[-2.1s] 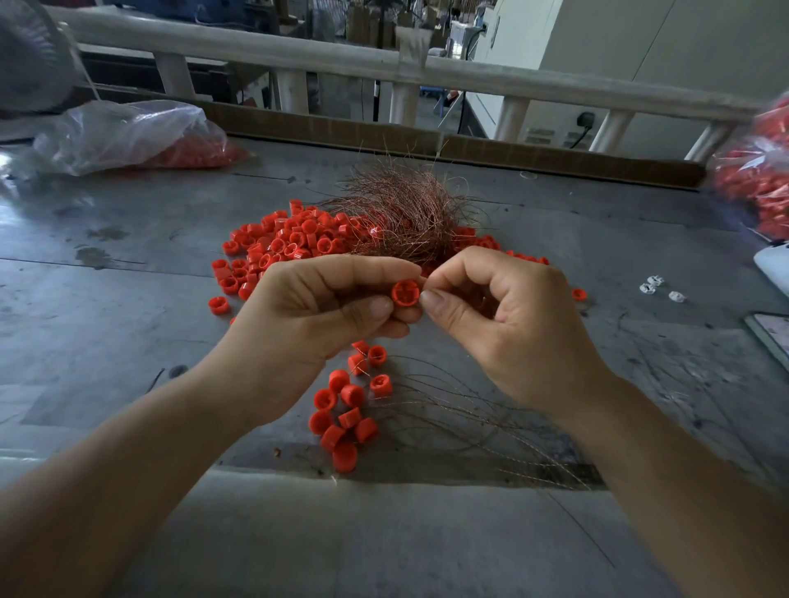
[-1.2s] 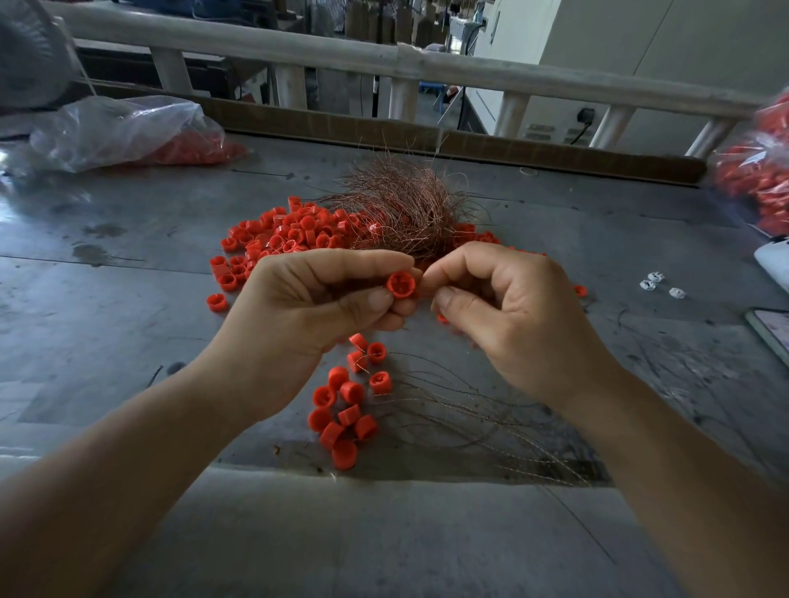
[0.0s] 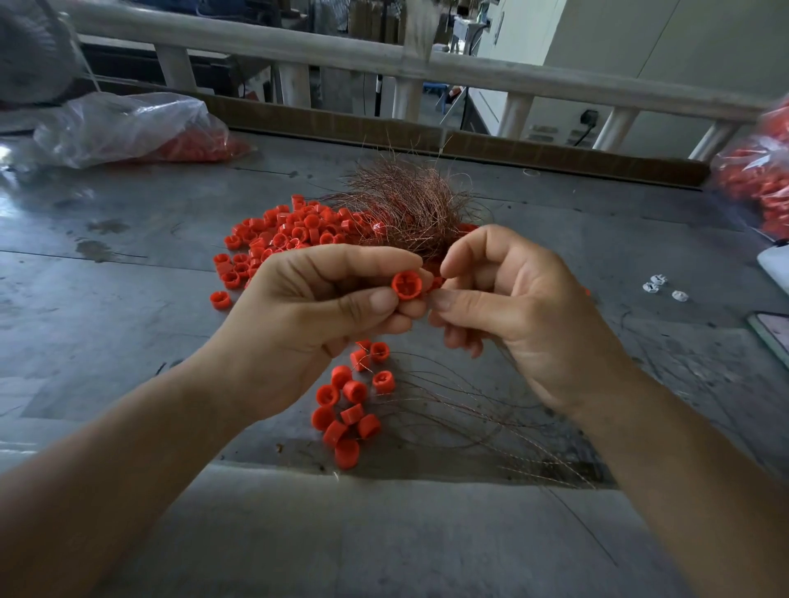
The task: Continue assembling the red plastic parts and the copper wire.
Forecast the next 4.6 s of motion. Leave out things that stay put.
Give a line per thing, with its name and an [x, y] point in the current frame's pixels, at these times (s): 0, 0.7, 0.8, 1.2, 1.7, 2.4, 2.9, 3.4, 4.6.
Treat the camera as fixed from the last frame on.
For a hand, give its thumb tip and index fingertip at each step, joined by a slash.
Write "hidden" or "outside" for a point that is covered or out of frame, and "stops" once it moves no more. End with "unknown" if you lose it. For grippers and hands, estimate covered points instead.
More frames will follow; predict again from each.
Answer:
red plastic cap: [407, 286] [403, 289] [400, 287] [398, 286] [403, 293] [396, 298] [399, 312] [403, 319] [417, 328]
small red plastic insert: hidden [536, 290] [536, 290] [538, 259] [441, 276] [408, 298] [407, 312] [407, 319] hidden
thin copper wire: [428, 293] [438, 336] [437, 334] [437, 334] [450, 349] [437, 356] [435, 361] [435, 372] hidden
left hand: [392, 310]/[428, 271] [389, 313]/[420, 282] [388, 312]/[419, 278] [388, 305]/[418, 278] [395, 313]/[424, 283] [390, 319]/[418, 289] [396, 332]/[418, 306] [398, 339]/[422, 314] [449, 341]/[436, 242]
right hand: [421, 298]/[441, 277] [523, 260]/[524, 259] [530, 270]/[533, 270] [526, 262]/[531, 260] [452, 294]/[427, 263] [395, 320]/[399, 285] [392, 331]/[391, 292] [391, 337]/[395, 304] [391, 337]/[393, 332]

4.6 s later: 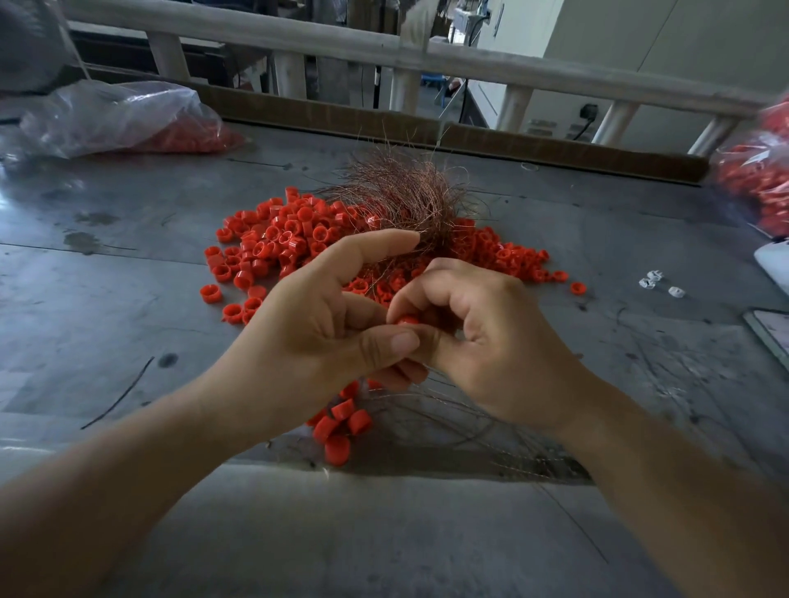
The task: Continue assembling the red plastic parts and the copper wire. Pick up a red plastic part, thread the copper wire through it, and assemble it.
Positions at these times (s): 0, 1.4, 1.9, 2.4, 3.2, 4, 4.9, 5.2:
red plastic cap: [408, 323] [374, 271] [374, 348] [364, 402] stops
red plastic cap: hidden hidden [276, 306] [275, 300] [339, 308] [406, 331] [380, 277] [375, 273]
thin copper wire: hidden [408, 300] [413, 318] hidden hidden hidden hidden hidden
thin copper wire: hidden hidden hidden hidden [445, 260] [406, 288] [412, 275] [434, 249]
left hand: [440, 336]/[428, 235] [365, 271]/[389, 257] [269, 241]/[276, 226] [280, 307]/[298, 283] [371, 323]/[373, 307] [418, 344]/[435, 314] [392, 304]/[405, 259] [391, 315]/[401, 265]
right hand: [382, 333]/[384, 328] [402, 315]/[395, 299] [409, 319]/[407, 318] [397, 366]/[405, 365] [451, 256]/[449, 259] [405, 283]/[407, 282] [421, 279]/[415, 273] [442, 248]/[440, 249]

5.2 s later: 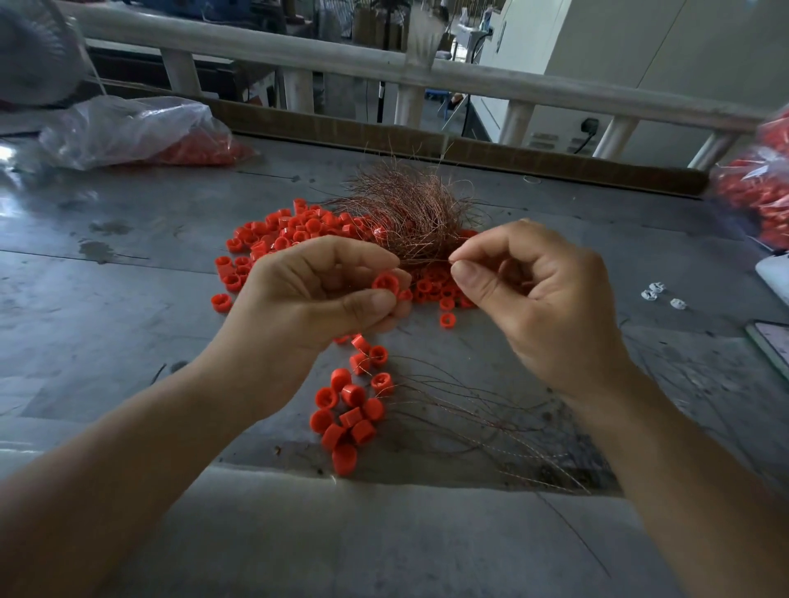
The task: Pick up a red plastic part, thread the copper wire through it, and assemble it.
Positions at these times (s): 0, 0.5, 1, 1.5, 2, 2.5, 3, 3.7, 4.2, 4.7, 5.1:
red plastic cap: [386, 285] [394, 294] [395, 297] [393, 288] [408, 283] [404, 285] [409, 301] [402, 296] [403, 299] stops
small red plastic insert: hidden hidden hidden hidden hidden hidden hidden hidden hidden [506, 281] [484, 288]
thin copper wire: [441, 261] [425, 286] [419, 293] [416, 298] [429, 287] [428, 289] [431, 317] hidden hidden [463, 348] [464, 350]
left hand: [400, 324]/[409, 277] [414, 339]/[417, 277] [396, 329]/[418, 288] [411, 346]/[409, 287] [387, 307]/[420, 269] [385, 310]/[414, 273] [392, 324]/[428, 291] stops
right hand: [449, 261]/[447, 261] [424, 286]/[426, 295] [419, 291]/[420, 300] [419, 301]/[418, 312] [428, 291]/[428, 305] [430, 290]/[432, 306] [402, 325]/[409, 329] [526, 296]/[518, 254] [519, 275]/[523, 283] [483, 250]/[491, 265] [435, 322]/[425, 299]

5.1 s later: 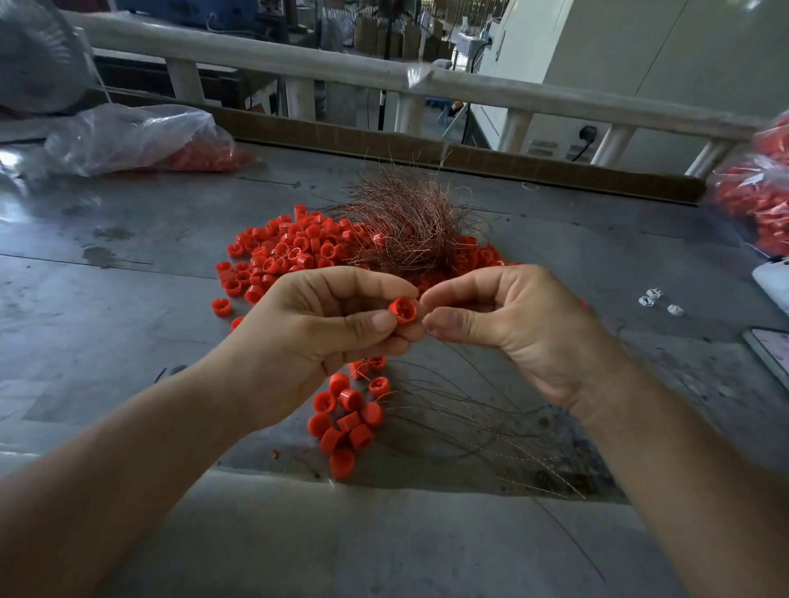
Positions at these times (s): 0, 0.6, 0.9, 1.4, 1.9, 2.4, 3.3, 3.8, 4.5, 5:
red plastic cap: [403, 309] [401, 310] [398, 308] [399, 308] [397, 314] [396, 316] [398, 327] [398, 332] [411, 343] [411, 343]
small red plastic insert: [481, 294] [440, 309] [446, 306] [428, 298] [407, 311] [407, 315] [406, 325] [404, 331] hidden hidden
thin copper wire: [460, 355] [475, 369] [462, 359] [464, 362] [443, 366] hidden hidden hidden hidden hidden
left hand: [390, 332]/[421, 297] [392, 334]/[419, 301] [384, 328]/[417, 300] [384, 330]/[419, 297] [395, 339]/[419, 310] [395, 340]/[420, 308] [395, 349]/[422, 320] [394, 359]/[420, 329] [421, 358]/[420, 288] [428, 371]/[426, 267]
right hand: [432, 327]/[422, 305] [440, 295]/[427, 301] [445, 284]/[426, 307] [433, 305]/[415, 291] [393, 328]/[395, 301] [388, 335]/[394, 299] [394, 345]/[397, 307] [392, 346]/[396, 316] [389, 363]/[381, 333] [392, 357]/[391, 345]

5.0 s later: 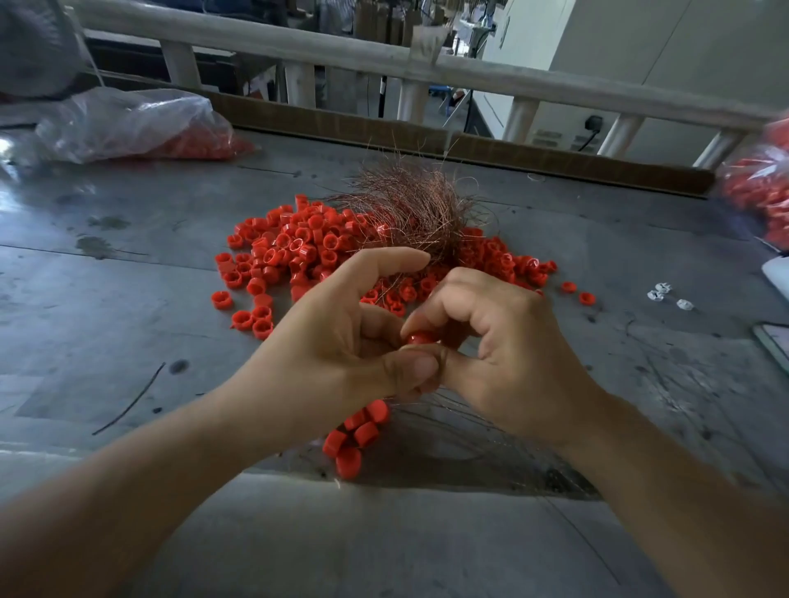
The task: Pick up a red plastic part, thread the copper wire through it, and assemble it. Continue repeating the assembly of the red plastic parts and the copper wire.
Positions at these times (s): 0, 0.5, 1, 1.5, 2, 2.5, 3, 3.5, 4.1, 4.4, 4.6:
red plastic cap: [422, 339] [383, 308] [359, 384] [356, 398] stops
thin copper wire: hidden [419, 319] [407, 379] hidden hidden hidden hidden hidden hidden hidden hidden
thin copper wire: hidden hidden hidden hidden hidden hidden [448, 269] [469, 274] [417, 339] [404, 338] [416, 312]
left hand: [441, 370]/[437, 259] [399, 321]/[407, 237] [305, 250]/[315, 234] [296, 320]/[307, 293] [279, 322]/[288, 312] [351, 302]/[359, 296] [357, 308]/[367, 296] [357, 315]/[382, 304] [417, 357]/[430, 324] [422, 350]/[420, 338] [402, 335]/[419, 304]
right hand: [400, 353]/[400, 341] [403, 325]/[395, 325] [400, 372]/[395, 370] [406, 361]/[411, 359] [416, 337]/[421, 338] [462, 292]/[462, 272] [450, 283]/[444, 257] [479, 261]/[486, 232] [407, 335]/[408, 299] [400, 344]/[401, 315] [425, 303]/[421, 295]

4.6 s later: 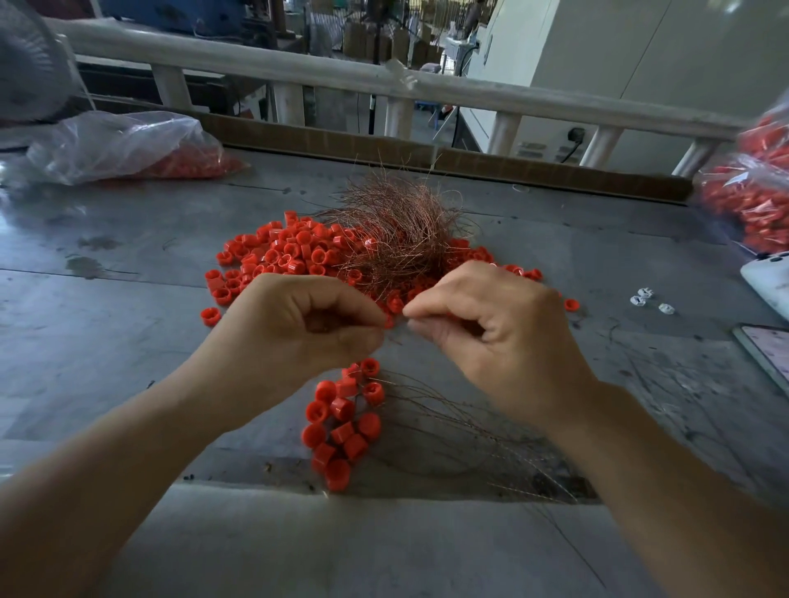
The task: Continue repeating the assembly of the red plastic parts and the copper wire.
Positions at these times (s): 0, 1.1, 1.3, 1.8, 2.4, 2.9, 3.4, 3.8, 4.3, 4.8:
red plastic cap: hidden [374, 331] [376, 328] [368, 328] [376, 314] [387, 317] [389, 309] [384, 306] [395, 324] [391, 320]
thin copper wire: [399, 323] [395, 315] [397, 314] [390, 326] [401, 305] [404, 324] [411, 317] [411, 316] [411, 337] [420, 348]
left hand: [385, 346]/[402, 315] [403, 368]/[405, 311] [400, 367]/[392, 316] [402, 364]/[402, 317] [385, 348]/[389, 312] [398, 357]/[410, 310] [378, 328]/[404, 281] [379, 333]/[399, 289] [389, 345]/[411, 316] [382, 342]/[392, 316]
right hand: [409, 314]/[405, 306] [398, 315]/[392, 309] [402, 314]/[396, 307] [391, 323]/[387, 318] [411, 304]/[393, 296] [397, 325]/[415, 301] [409, 315]/[426, 292] [413, 313]/[419, 296] [394, 348]/[431, 310] [423, 312]/[442, 302]

